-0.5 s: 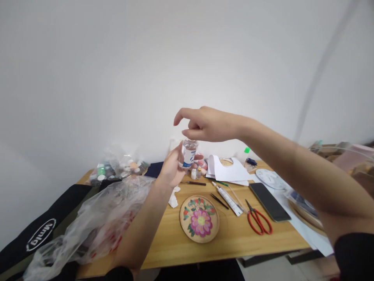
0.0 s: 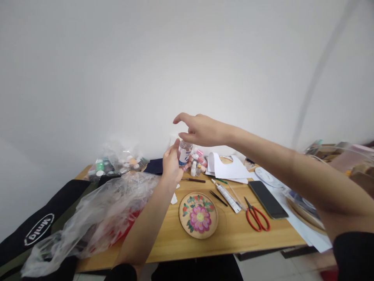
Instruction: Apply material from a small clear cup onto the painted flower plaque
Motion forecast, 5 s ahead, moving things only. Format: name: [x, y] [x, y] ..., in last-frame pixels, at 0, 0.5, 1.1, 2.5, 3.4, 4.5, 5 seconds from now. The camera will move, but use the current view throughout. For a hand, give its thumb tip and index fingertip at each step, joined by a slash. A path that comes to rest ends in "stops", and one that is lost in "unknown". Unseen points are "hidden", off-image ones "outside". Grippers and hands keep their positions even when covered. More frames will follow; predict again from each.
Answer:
small glass bottle with blue and white label: [185, 152] [176, 169] [173, 177] hidden hidden [170, 187] [155, 199]
small clear plastic cup with hinged lid: [184, 155] [176, 171] [173, 180] [161, 190] [165, 195] [165, 177] [158, 186]
gold bottle cap: hidden hidden hidden hidden hidden [170, 176] [159, 193]
left hand: [181, 134]/[182, 148] [173, 149]/[176, 163] [174, 159]/[183, 165] [162, 200]/[167, 200] [167, 208]/[171, 206] [180, 196]/[173, 183] [166, 198]/[166, 206]
right hand: [181, 135]/[173, 124] [169, 151]/[161, 148] [166, 162]/[158, 155] [184, 165]/[180, 163] [200, 158]/[202, 161] [170, 180]/[174, 180] [160, 195]/[165, 195]

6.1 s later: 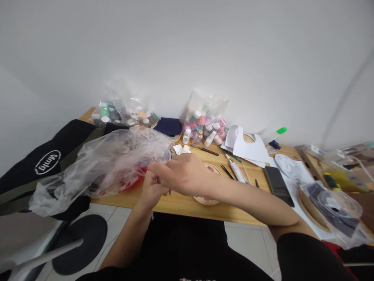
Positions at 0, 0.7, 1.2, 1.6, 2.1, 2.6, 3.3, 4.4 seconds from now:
left hand: [172, 184]/[168, 187] [170, 180]/[164, 185] [171, 176]/[168, 179] unknown
right hand: [160, 173]/[153, 172] [163, 172]/[163, 173] [170, 166]/[158, 166] [165, 167]/[159, 172] [178, 162]/[164, 159] [192, 152]/[183, 151] [201, 143]/[195, 149] [189, 154]/[187, 152]

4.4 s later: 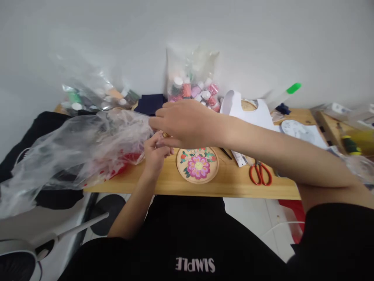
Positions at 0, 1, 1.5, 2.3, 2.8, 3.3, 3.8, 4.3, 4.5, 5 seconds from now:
small glass bottle with blue and white label: [162, 142] [149, 157] [156, 154] [182, 152] [181, 156] [175, 156] [174, 156] [172, 156] [173, 156] [176, 157]
small clear plastic cup with hinged lid: hidden [156, 149] [167, 146] [184, 137] [180, 143] [171, 143] [169, 142] [168, 142] [170, 142] [172, 143]
gold bottle cap: [165, 135] [186, 136] stops
small translucent bottle stopper: hidden [151, 152] [158, 150] [194, 148] [192, 152] [184, 151] [183, 149] [181, 149] [185, 150] [187, 150]
left hand: [168, 148]/[168, 148] [155, 165]/[152, 167] [165, 164]/[161, 165] [189, 152]/[186, 157] [182, 159]/[182, 161] [175, 159]/[175, 163] [173, 159]/[174, 160] [169, 159]/[173, 161] [170, 160]/[173, 160] [174, 162]/[175, 162]
right hand: [163, 135]/[162, 132] [185, 138]/[182, 134] [187, 130]/[187, 128] [198, 155]/[185, 147] [196, 156]/[184, 154] [186, 151]/[175, 148] [184, 147]/[179, 145] [186, 153]/[170, 147] [190, 150]/[178, 149] [188, 149]/[182, 148]

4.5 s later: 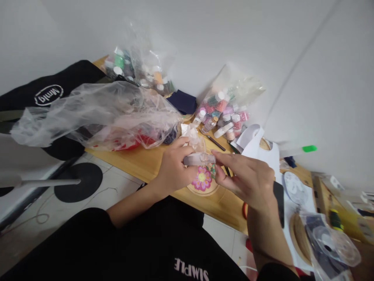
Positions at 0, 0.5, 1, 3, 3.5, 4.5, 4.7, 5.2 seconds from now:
small glass bottle with blue and white label: [196, 159] [197, 161] [197, 162] [184, 149] [201, 153] [249, 169] [250, 169] [248, 161]
small clear plastic cup with hinged lid: [198, 145] [199, 147] [200, 146] [196, 145] [208, 145] [221, 161] stops
small translucent bottle stopper: [213, 159] [213, 161] [215, 161] [224, 154] hidden hidden hidden hidden
left hand: [191, 161]/[194, 163] [191, 165]/[195, 165] [195, 165]/[195, 167] [187, 158]/[183, 158] [205, 157]/[207, 154] [214, 192]/[220, 191] [212, 194]/[220, 194] [208, 192]/[203, 190]
right hand: [220, 162]/[211, 156] [218, 160]/[213, 157] [218, 160]/[209, 156] [223, 154]/[220, 152] [203, 158]/[207, 151] [241, 170]/[255, 160] [245, 171]/[259, 160] [244, 165]/[254, 152]

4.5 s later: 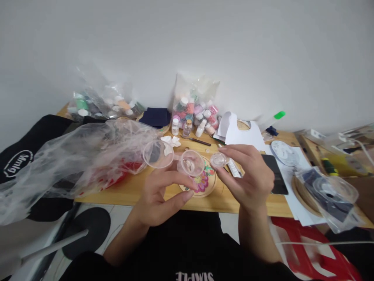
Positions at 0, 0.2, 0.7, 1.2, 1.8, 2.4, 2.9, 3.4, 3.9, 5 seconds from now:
small glass bottle with blue and white label: [219, 161] [219, 161] [216, 154] [213, 154] [210, 155] [209, 155] [209, 154] [197, 159] [173, 162] [162, 157]
small clear plastic cup with hinged lid: [191, 164] [191, 166] [190, 165] [188, 165] [187, 166] [186, 166] [185, 167] [167, 151] [163, 143] [153, 143]
left hand: [194, 194]/[198, 191] [192, 197]/[198, 194] [183, 198]/[183, 196] [180, 202]/[182, 197] [179, 203]/[182, 199] [179, 202]/[181, 199] [177, 205]/[179, 201] [175, 176]/[177, 170] [176, 166]/[173, 156] [170, 160]/[164, 152]
right hand: [215, 163]/[218, 152] [218, 162]/[219, 151] [216, 157]/[214, 145] [217, 156]/[212, 144] [215, 157]/[209, 145] [214, 155]/[206, 144] [209, 158]/[204, 145] [192, 167]/[193, 157] [172, 170]/[168, 160] [196, 147]/[195, 145]

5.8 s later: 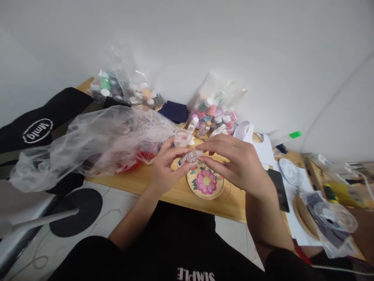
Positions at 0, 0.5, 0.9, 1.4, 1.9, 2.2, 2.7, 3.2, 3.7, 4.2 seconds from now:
small glass bottle with blue and white label: [188, 159] [188, 159] [191, 158] [198, 163] [198, 163] [196, 165] [195, 165] [188, 157] [171, 154] [177, 154]
small clear plastic cup with hinged lid: [183, 140] [183, 139] [185, 138] [190, 137] [190, 138] [195, 139] [194, 140] [184, 138] [167, 140] [172, 139]
gold bottle cap: hidden hidden hidden hidden hidden hidden hidden hidden [200, 149] [195, 157]
small translucent bottle stopper: [198, 153] [197, 153] [200, 150] [213, 152] [210, 154] [207, 156] [205, 157] [196, 148] [177, 148] [184, 147]
left hand: [194, 165]/[191, 152] [194, 164]/[193, 151] [198, 165]/[194, 150] [211, 167]/[202, 152] [210, 168]/[201, 153] [210, 168]/[205, 158] [211, 166]/[205, 159] [198, 159]/[193, 152] [181, 156]/[175, 150] [187, 153]/[182, 147]
right hand: [200, 158]/[193, 153] [198, 162]/[188, 146] [193, 174]/[197, 139] [188, 174]/[220, 141] [188, 173]/[211, 144] [192, 169]/[204, 145] [187, 175]/[205, 149] [186, 167]/[208, 137] [197, 151]/[197, 150] [195, 160]/[186, 140]

